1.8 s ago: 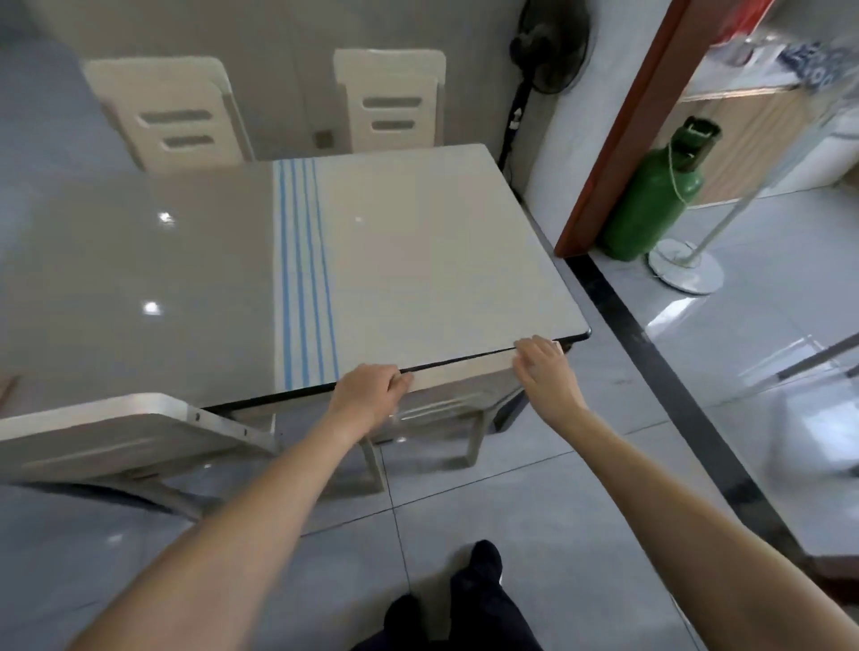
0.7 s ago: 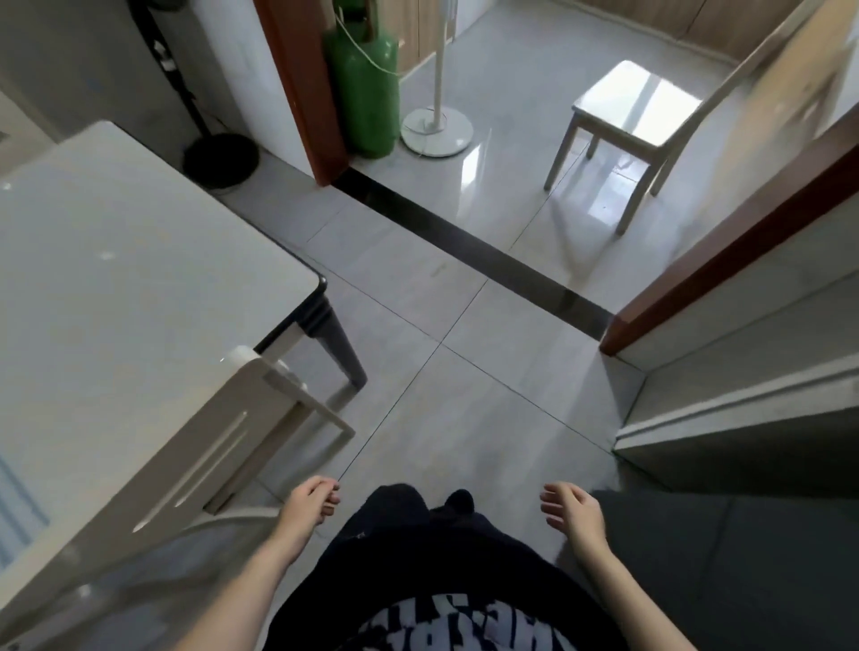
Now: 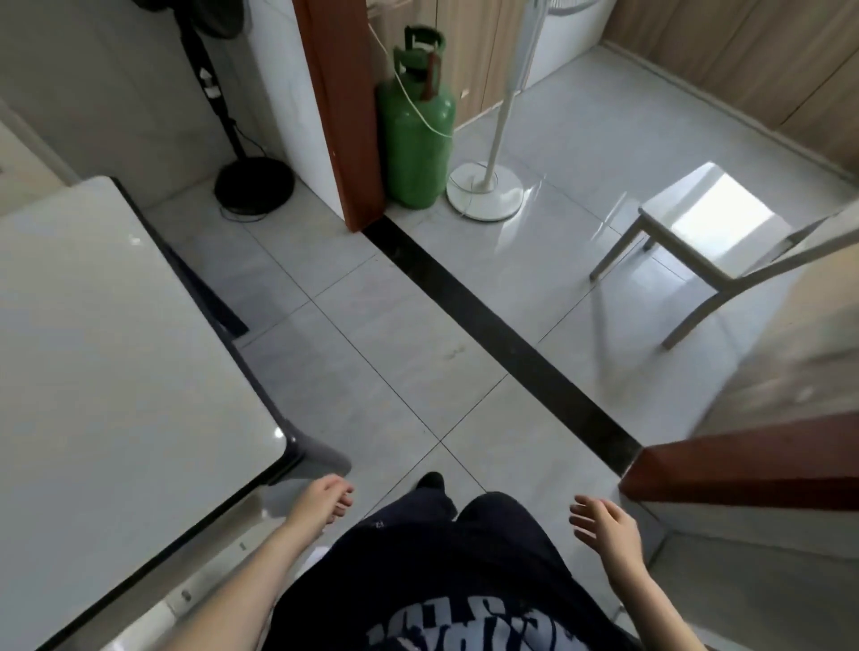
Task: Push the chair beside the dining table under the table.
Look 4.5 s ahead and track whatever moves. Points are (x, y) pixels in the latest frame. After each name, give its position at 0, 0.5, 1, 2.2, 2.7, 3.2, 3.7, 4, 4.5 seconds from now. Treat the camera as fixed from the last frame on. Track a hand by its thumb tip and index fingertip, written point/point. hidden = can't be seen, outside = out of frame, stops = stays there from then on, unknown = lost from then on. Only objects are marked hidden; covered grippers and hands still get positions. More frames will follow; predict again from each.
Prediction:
white slotted-back dining chair: (27, 168) (27, 168) (27, 168) (27, 168) (27, 168) (27, 168) outside outside outside
left hand: (343, 490)/(349, 499) (359, 366)/(368, 369) (324, 341)/(336, 340) (124, 143)/(134, 140) outside outside outside outside outside
right hand: (586, 504)/(572, 504) (540, 306)/(535, 311) (422, 199)/(418, 206) (211, 62)/(211, 69) outside/(46, 2) outside outside outside outside

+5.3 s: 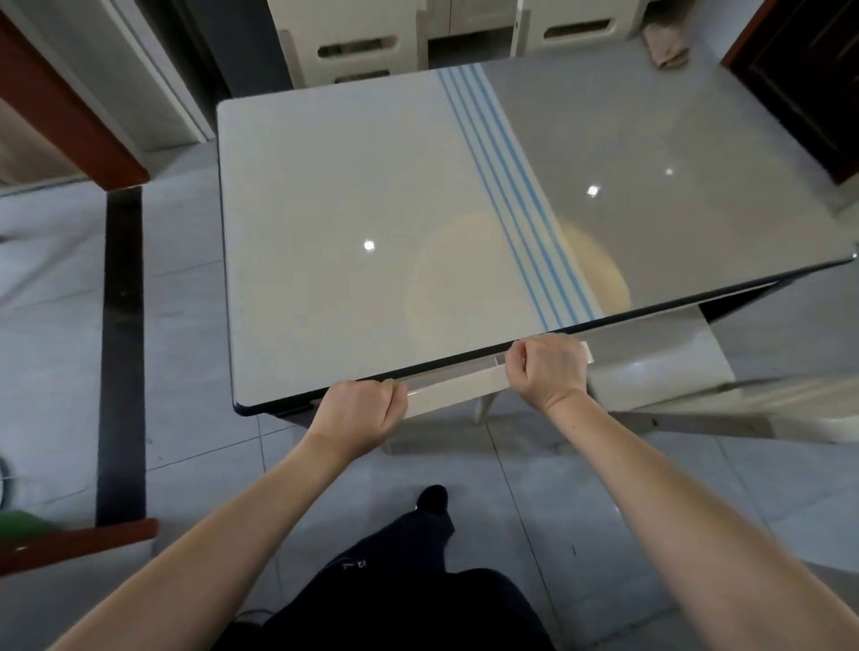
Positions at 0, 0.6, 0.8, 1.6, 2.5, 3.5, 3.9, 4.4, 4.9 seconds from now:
white slotted-back dining chair: (698, 389) (698, 389) (698, 389) (698, 389) (698, 389) (700, 367) (685, 354) (661, 344) (649, 345)
left hand: (397, 387)/(379, 408) (389, 375)/(388, 401) (436, 371)/(450, 376) (587, 510)/(597, 525) (722, 418)/(732, 426) outside (847, 337)/(841, 364) (819, 302)/(817, 329) (807, 302)/(813, 329)
right hand: (523, 344)/(536, 376) (527, 346)/(523, 367) (604, 379)/(590, 369) outside outside outside outside outside outside

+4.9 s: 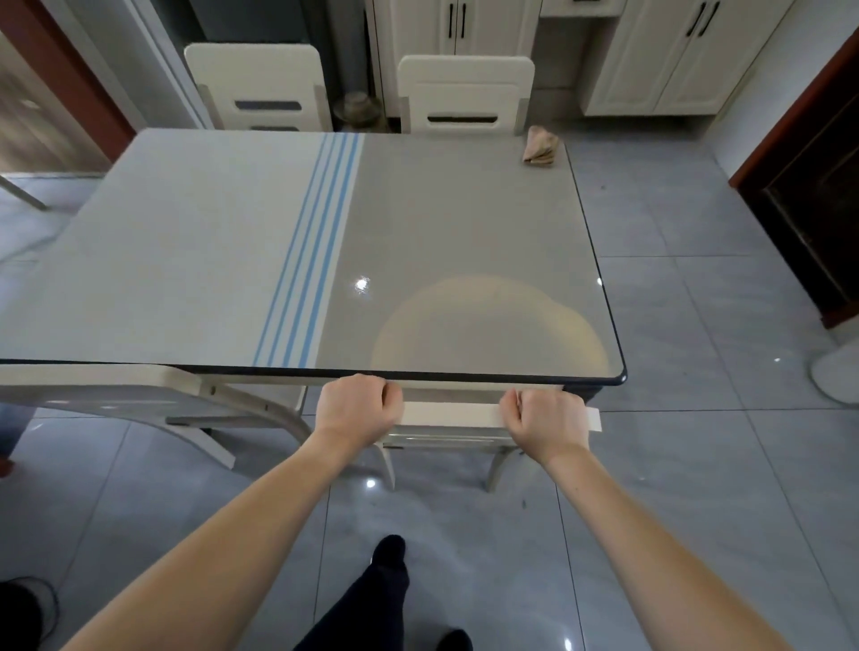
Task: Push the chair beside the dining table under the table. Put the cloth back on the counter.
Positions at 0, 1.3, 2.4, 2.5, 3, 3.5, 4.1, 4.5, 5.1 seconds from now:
white slotted-back dining chair: (451, 427) (482, 433) (421, 411) stops
left hand: (386, 388)/(368, 414) (388, 391)/(383, 411) (487, 535)/(493, 556) (503, 531)/(509, 551) (684, 475)/(691, 486) (787, 406)/(803, 417) (751, 387)/(762, 392) (718, 262)/(730, 264) (677, 220)/(683, 219)
right hand: (514, 393)/(533, 425) (516, 391)/(533, 424) outside outside outside outside outside outside (723, 147)/(725, 149)

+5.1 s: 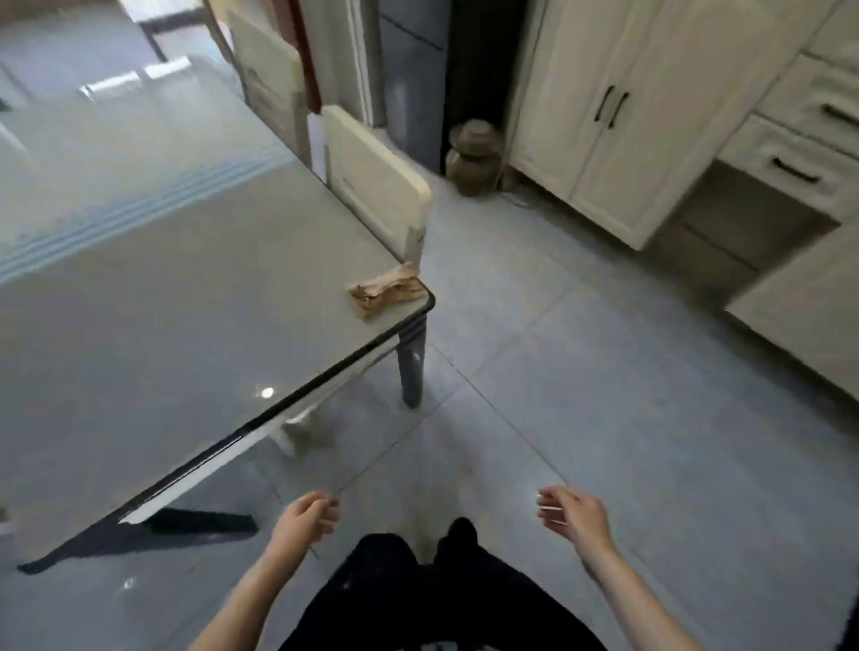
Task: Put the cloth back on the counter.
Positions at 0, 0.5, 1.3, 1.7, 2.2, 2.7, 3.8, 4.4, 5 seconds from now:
crumpled brown cloth: (385, 291) (385, 291) (373, 297) (404, 291) (582, 462) (629, 431) (769, 263) (811, 133) outside
left hand: (328, 506)/(338, 513) (318, 379)/(310, 365) (298, 355)/(299, 334) (301, 334)/(303, 329) (418, 362)/(429, 360) (442, 364)/(451, 367) (601, 210)/(608, 214) (706, 102)/(717, 98) outside
right hand: (552, 497)/(540, 501) (438, 303)/(430, 303) (379, 296)/(389, 286) (405, 290)/(416, 285) (588, 459)/(586, 467) (633, 427)/(634, 433) (771, 259)/(773, 265) (813, 135)/(817, 134) outside

